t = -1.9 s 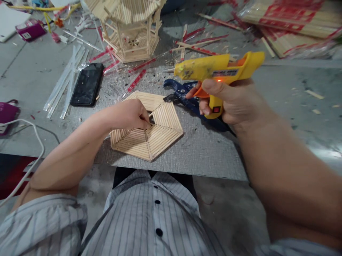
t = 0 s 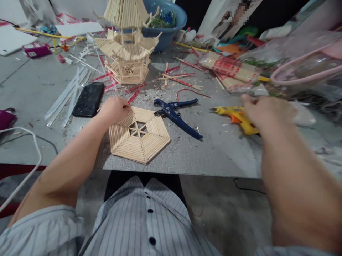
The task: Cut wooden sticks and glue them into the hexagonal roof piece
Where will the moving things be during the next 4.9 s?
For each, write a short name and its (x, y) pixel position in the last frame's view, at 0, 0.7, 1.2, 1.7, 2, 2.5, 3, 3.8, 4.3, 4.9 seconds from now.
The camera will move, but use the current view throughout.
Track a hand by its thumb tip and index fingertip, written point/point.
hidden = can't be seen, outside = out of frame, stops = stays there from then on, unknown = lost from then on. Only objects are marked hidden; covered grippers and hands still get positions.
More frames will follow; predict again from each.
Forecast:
left hand: (129, 109)/(127, 111) (136, 124)/(132, 115) (133, 123)/(140, 110) unknown

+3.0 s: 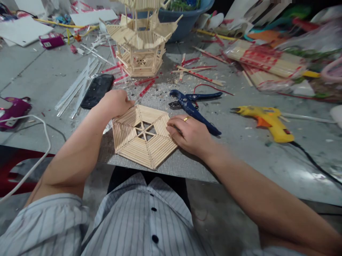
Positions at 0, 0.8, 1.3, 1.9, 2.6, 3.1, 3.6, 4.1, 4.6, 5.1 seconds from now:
long wooden stick: hidden hidden hidden hidden hidden hidden (184, 54) (195, 72) (190, 73) (175, 93)
right hand: (167, 128)/(166, 128) (167, 130)/(166, 130) (169, 129)/(167, 128) (168, 130)/(166, 130) (198, 74)/(194, 76) (183, 75)/(178, 73) (177, 72)/(167, 75) (171, 97)/(160, 93) (159, 104)/(150, 102) (177, 100)/(167, 91)

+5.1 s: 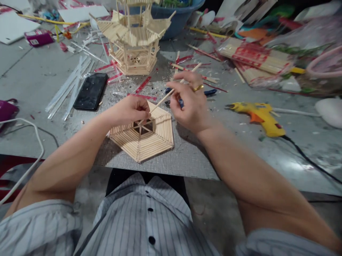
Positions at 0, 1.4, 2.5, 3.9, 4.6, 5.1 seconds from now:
long wooden stick: (171, 92) (162, 124) (161, 126) (188, 111) (195, 97) (166, 53)
left hand: (149, 116)/(146, 119) (154, 128)/(150, 129) (150, 130)/(149, 130) (146, 130)/(145, 134) (148, 111)/(148, 116) (138, 90)/(137, 98)
right hand: (173, 98)/(163, 90) (163, 114)/(158, 116) (158, 128)/(157, 131) (152, 128)/(151, 130) (153, 109)/(154, 111) (185, 110)/(195, 112)

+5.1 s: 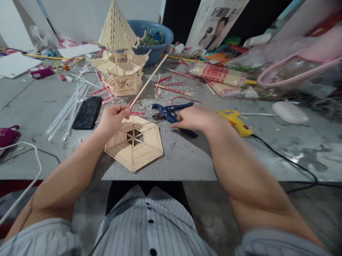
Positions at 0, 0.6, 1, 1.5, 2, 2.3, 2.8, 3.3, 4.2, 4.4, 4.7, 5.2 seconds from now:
blue cutting pliers: (171, 115) (178, 75) (174, 81) (179, 85) (164, 98) (155, 108) (149, 116) (149, 116) (149, 115) (149, 112) (156, 110) (161, 111)
long wooden stick: (148, 82) (145, 61) (156, 65) (186, 69) (139, 61) (151, 68) (168, 76) (168, 76) (167, 75) (163, 72) (161, 84) (165, 92)
left hand: (129, 110)/(129, 116) (130, 106)/(129, 109) (137, 112)/(135, 114) (149, 122)/(146, 124) (128, 102)/(127, 109) (132, 108)/(133, 113) (136, 115)/(135, 120) (136, 115)/(134, 121) (137, 114)/(135, 120) (136, 109)/(135, 115) (140, 103)/(140, 108) (144, 107)/(139, 109)
right hand: (171, 122)/(180, 123) (172, 98)/(180, 102) (165, 108)/(169, 111) (167, 109)/(150, 106) (168, 113)/(167, 96) (161, 123)/(156, 105) (157, 128)/(152, 111) (157, 128)/(152, 113) (158, 128)/(154, 116) (160, 124)/(155, 117) (160, 124)/(160, 122) (149, 116)/(161, 119)

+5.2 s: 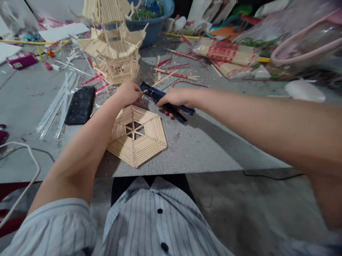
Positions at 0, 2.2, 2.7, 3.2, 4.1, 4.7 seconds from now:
long wooden stick: (166, 77) (169, 46) stops
short wooden stick piece: hidden (138, 90) (135, 104) (144, 111) (145, 126) (144, 125)
left hand: (142, 95)/(137, 98) (140, 97)/(136, 100) (136, 105)/(129, 110) (146, 117)/(143, 120) (142, 138)/(137, 140) (142, 138)/(138, 139)
right hand: (149, 106)/(162, 108) (147, 100)/(161, 103) (154, 108)/(168, 97) (153, 107)/(146, 101) (149, 127)/(146, 123) (149, 128)/(146, 125)

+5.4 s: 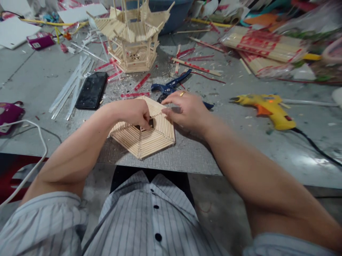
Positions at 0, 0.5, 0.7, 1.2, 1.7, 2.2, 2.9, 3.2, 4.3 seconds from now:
blue cutting pliers: (171, 88) (171, 88) (171, 88) (173, 91) (187, 77) (215, 50) (222, 45) (174, 80) (166, 89)
short wooden stick piece: (153, 117) (167, 90) (165, 97) (157, 91) (152, 80) (154, 82) (159, 83) (155, 78) (149, 84)
left hand: (148, 129)/(142, 130) (169, 93)/(164, 100) (161, 95)/(164, 91) (153, 93)/(151, 96) (150, 85)/(148, 87) (153, 86)/(151, 90) (160, 85)/(155, 92) (156, 81)/(152, 88) (154, 87)/(145, 95)
right hand: (163, 110)/(161, 108) (159, 103)/(163, 111) (166, 102)/(165, 107) (180, 98)/(180, 94) unknown

